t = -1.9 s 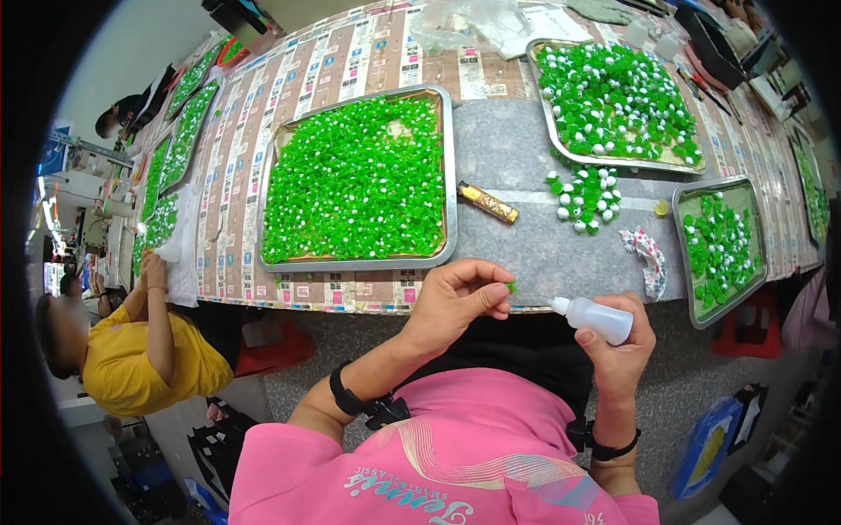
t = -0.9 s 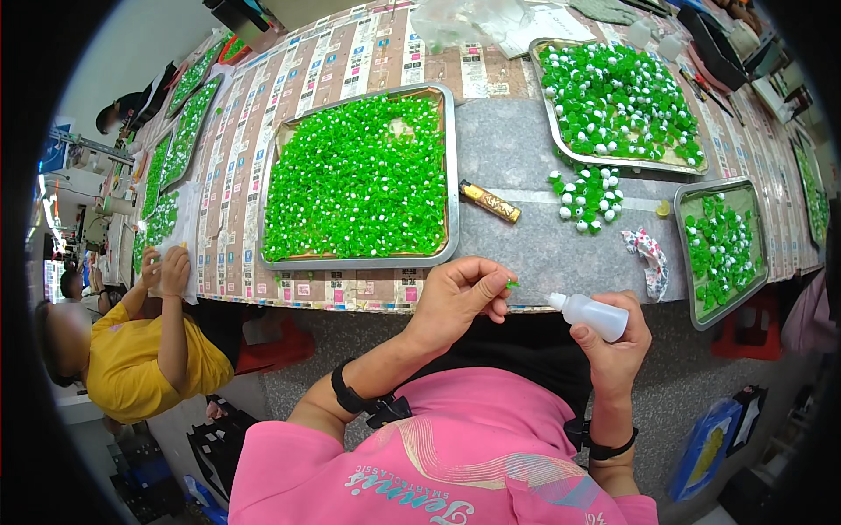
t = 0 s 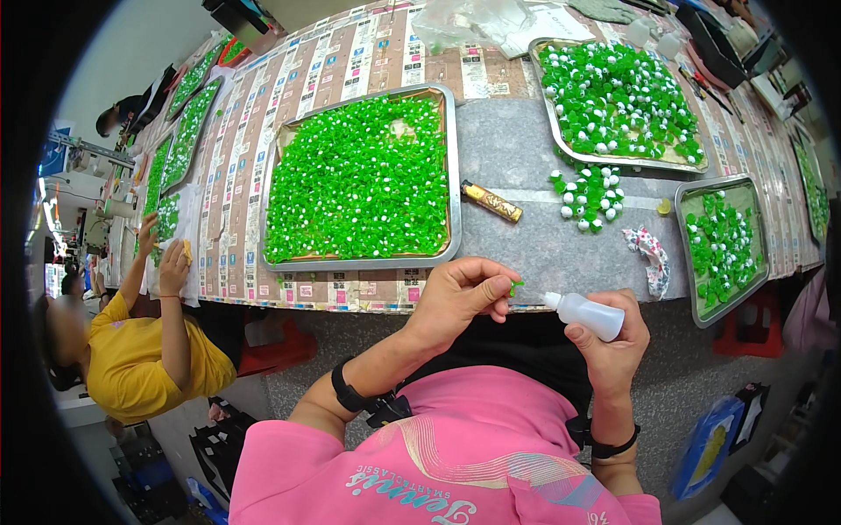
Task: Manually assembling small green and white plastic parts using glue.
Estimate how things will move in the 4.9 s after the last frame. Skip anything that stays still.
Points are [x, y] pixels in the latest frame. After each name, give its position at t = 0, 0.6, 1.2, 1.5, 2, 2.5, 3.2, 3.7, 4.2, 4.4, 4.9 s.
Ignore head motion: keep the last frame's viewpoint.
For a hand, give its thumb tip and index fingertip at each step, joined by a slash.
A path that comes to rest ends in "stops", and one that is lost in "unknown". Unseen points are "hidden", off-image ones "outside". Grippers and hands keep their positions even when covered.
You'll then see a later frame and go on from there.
translucent glue bottle: [591, 315] [576, 276] [532, 247] stops
small green plastic part: [515, 285] [502, 282] [503, 293] [507, 294] [528, 307] [533, 314] [544, 313] [551, 317] [549, 321] [550, 323] [545, 335]
green and white round plastic part: hidden hidden hidden [579, 218] [543, 313] [542, 314] [548, 314] [554, 318] [553, 323] [552, 326] [554, 330]
left hand: [506, 278]/[514, 279] [493, 270]/[500, 286] [494, 280]/[501, 296] [497, 279]/[508, 296] [516, 292]/[524, 308] [527, 299]/[526, 315] [534, 304]/[536, 308] [538, 320]/[542, 311] [539, 321]/[540, 315] [539, 320]/[541, 315] [541, 324]/[549, 312]
right hand: [563, 329]/[591, 303] [555, 287]/[574, 261] [597, 241]/[596, 223] [586, 238]/[585, 225] [548, 326]/[547, 304] [546, 324]/[550, 308] [549, 326]/[558, 314] [555, 331]/[565, 324] [558, 337]/[565, 332] [555, 338]/[564, 329] [558, 337]/[567, 317]

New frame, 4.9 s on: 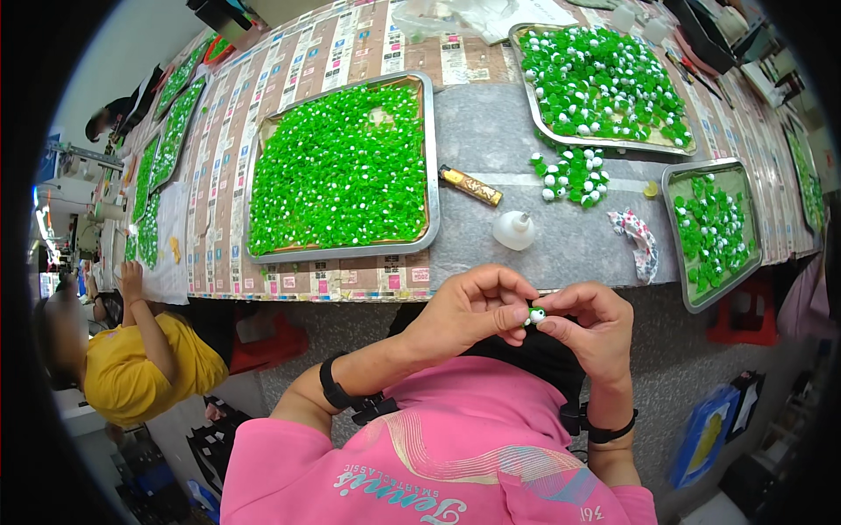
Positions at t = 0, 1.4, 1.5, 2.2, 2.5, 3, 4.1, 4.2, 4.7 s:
green and white round plastic part: [537, 315] [525, 318] [528, 318] [529, 321] [528, 313] [525, 312] [691, 256] [718, 258] hidden
left hand: [523, 309]/[532, 297] [517, 320]/[526, 309] [520, 320]/[528, 310] [519, 325]/[530, 312] [519, 321]/[526, 308] [531, 328]/[519, 307] [474, 271]/[474, 250] [404, 225]/[399, 209] [398, 207]/[396, 194]
right hand: [543, 323]/[551, 301] [536, 328]/[542, 310] [537, 327]/[543, 309] [538, 332]/[542, 313] [536, 326]/[540, 309] [536, 331]/[538, 311] [678, 269]/[685, 262] [718, 265]/[725, 257] [649, 257]/[652, 240]

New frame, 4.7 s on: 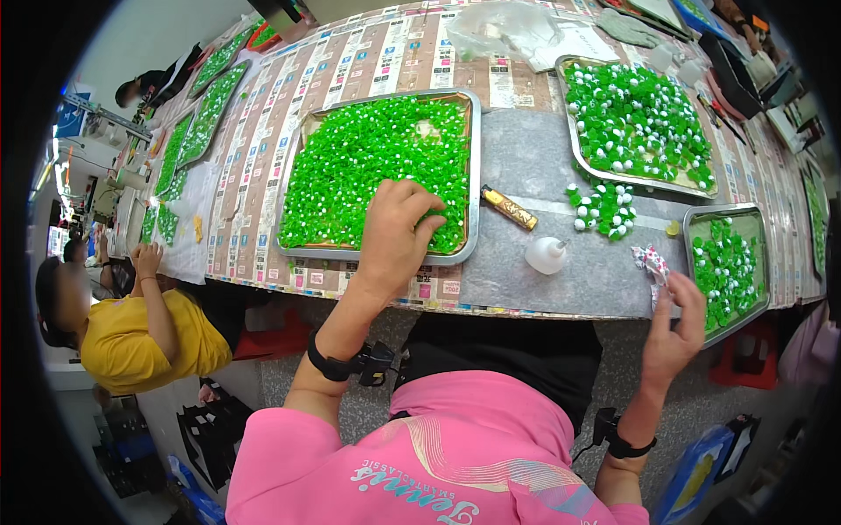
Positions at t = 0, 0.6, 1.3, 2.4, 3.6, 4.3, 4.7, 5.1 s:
translucent glue bottle: [545, 256] [546, 256] [589, 318] [583, 316] [618, 336] [622, 336] [618, 334] [615, 333]
small green plastic part: hidden [443, 224] [523, 288] [541, 309] hidden [536, 294] stops
left hand: [437, 219]/[437, 207] [438, 226]/[439, 212] [513, 285]/[517, 278] [532, 303]/[540, 296] unknown
right hand: [666, 292]/[670, 277] [543, 270]/[559, 234] [563, 327]/[584, 287] [555, 324]/[574, 287] [591, 346]/[616, 321] [596, 346]/[620, 322] [592, 345]/[619, 320] [590, 342]/[616, 319]

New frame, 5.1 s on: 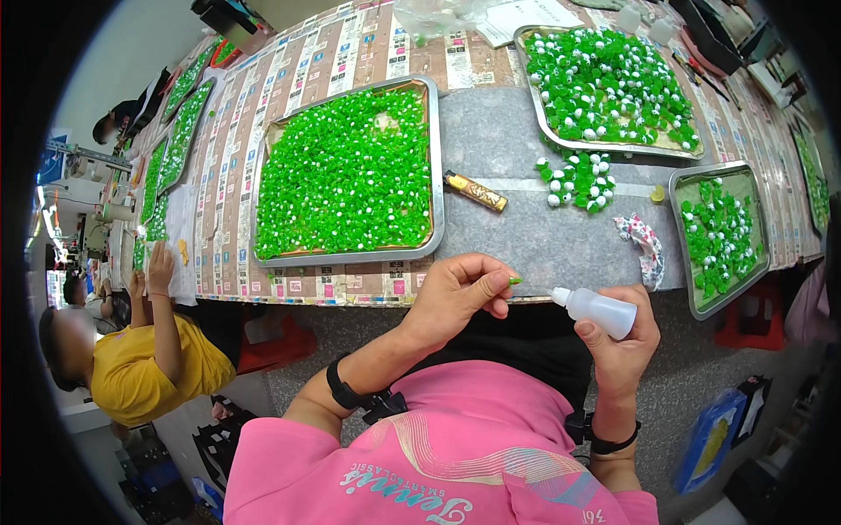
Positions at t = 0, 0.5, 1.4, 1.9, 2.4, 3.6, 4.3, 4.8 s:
translucent glue bottle: [602, 312] [599, 317] [603, 313] [597, 314] [606, 303] [527, 235] stops
small green plastic part: [515, 280] [511, 283] [511, 279] [510, 281] [508, 282] [498, 294] [528, 303] [530, 311]
left hand: [503, 273]/[513, 279] [503, 281]/[511, 275] [498, 274]/[508, 279] [499, 274]/[507, 280] [496, 276]/[505, 280] [488, 293]/[496, 284] [514, 300]/[523, 292] [518, 307]/[526, 299]
right hand: [575, 325]/[602, 298] [570, 329]/[597, 302] [575, 327]/[603, 299] [569, 325]/[596, 298] [579, 310]/[604, 290] [567, 218]/[561, 204] [547, 315]/[548, 291] [544, 320]/[548, 301]

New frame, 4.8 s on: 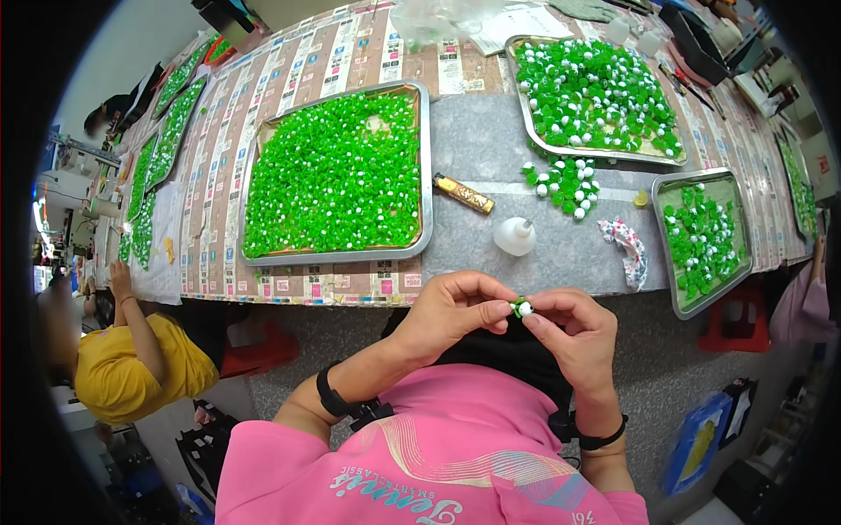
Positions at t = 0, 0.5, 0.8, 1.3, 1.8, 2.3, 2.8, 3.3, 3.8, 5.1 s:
small green plastic part: [516, 310] [518, 317] [524, 313] [535, 319] [529, 330] [535, 329] [529, 327] [526, 334] [531, 341] [540, 330]
green and white round plastic part: [526, 308] [525, 315] [532, 312] [540, 319] [536, 325] [531, 321] [526, 317] [526, 321] [532, 329] [531, 322]
left hand: [505, 306]/[513, 299] [510, 316]/[515, 309] [515, 315]/[520, 308] [524, 319]/[529, 313] [525, 322]/[531, 312] [523, 329]/[539, 309] [518, 325]/[530, 309] [515, 331]/[530, 312] [522, 340]/[536, 324] [526, 335]/[537, 311]
right hand: [531, 319]/[534, 300] [530, 326]/[534, 313] [534, 324]/[540, 307] [543, 331]/[548, 312] [540, 333]/[542, 317] [545, 318]/[541, 300] [543, 322]/[544, 301] [537, 329]/[537, 311] unknown

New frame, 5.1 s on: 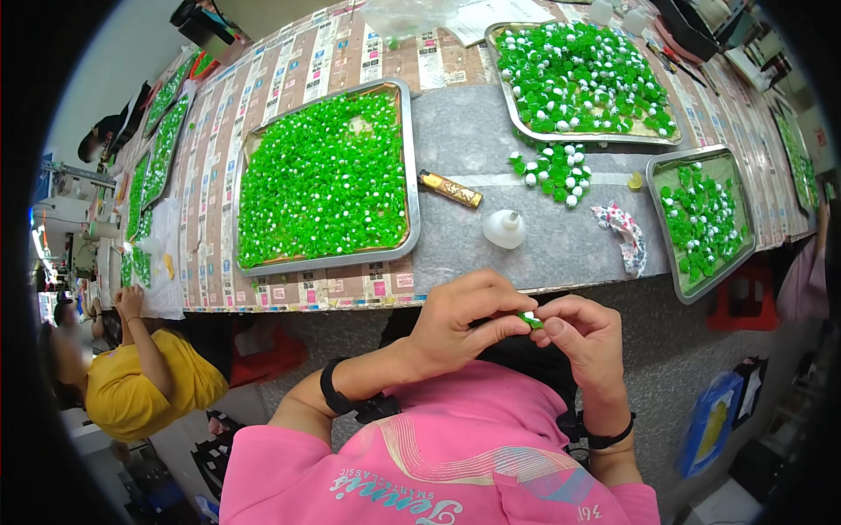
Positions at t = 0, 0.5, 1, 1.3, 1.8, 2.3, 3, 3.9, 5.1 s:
small green plastic part: [536, 324] [532, 321] [533, 323] [524, 321] [667, 264] hidden hidden hidden hidden
green and white round plastic part: [527, 316] [526, 317] [528, 321] [519, 319] [667, 256] hidden hidden hidden hidden
small green plastic part: hidden hidden hidden hidden hidden hidden hidden [503, 309] [477, 272]
left hand: [522, 330]/[532, 305] [524, 334]/[531, 305] [527, 331]/[530, 313] [519, 330]/[521, 312] [431, 254]/[426, 231] [346, 212]/[346, 193] [330, 194]/[333, 183] [500, 292]/[504, 280] [466, 275]/[471, 265]
right hand: [545, 324]/[540, 310] [543, 319]/[530, 312] [544, 321]/[528, 326] [532, 322]/[518, 322] [663, 274]/[673, 263] [644, 278]/[648, 266] [559, 281]/[558, 271] [517, 316]/[519, 299] [506, 251]/[517, 208]

